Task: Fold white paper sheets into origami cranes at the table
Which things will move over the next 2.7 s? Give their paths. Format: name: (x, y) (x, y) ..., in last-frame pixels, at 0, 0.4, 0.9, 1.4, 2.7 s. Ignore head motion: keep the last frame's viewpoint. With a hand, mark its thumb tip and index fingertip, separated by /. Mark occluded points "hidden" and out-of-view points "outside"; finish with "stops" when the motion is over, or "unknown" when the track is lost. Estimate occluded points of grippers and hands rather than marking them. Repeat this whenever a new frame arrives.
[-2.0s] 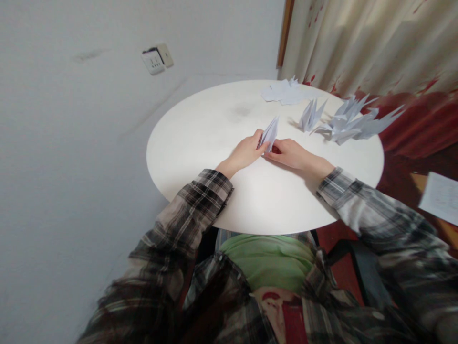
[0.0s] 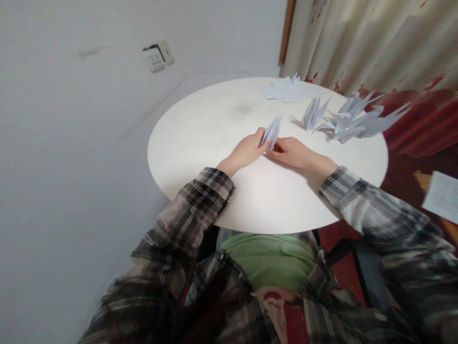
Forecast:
right hand: (267, 152)/(271, 153) (268, 153)/(270, 153) (269, 151)/(268, 152) (271, 146)/(272, 147) (270, 146)/(272, 141)

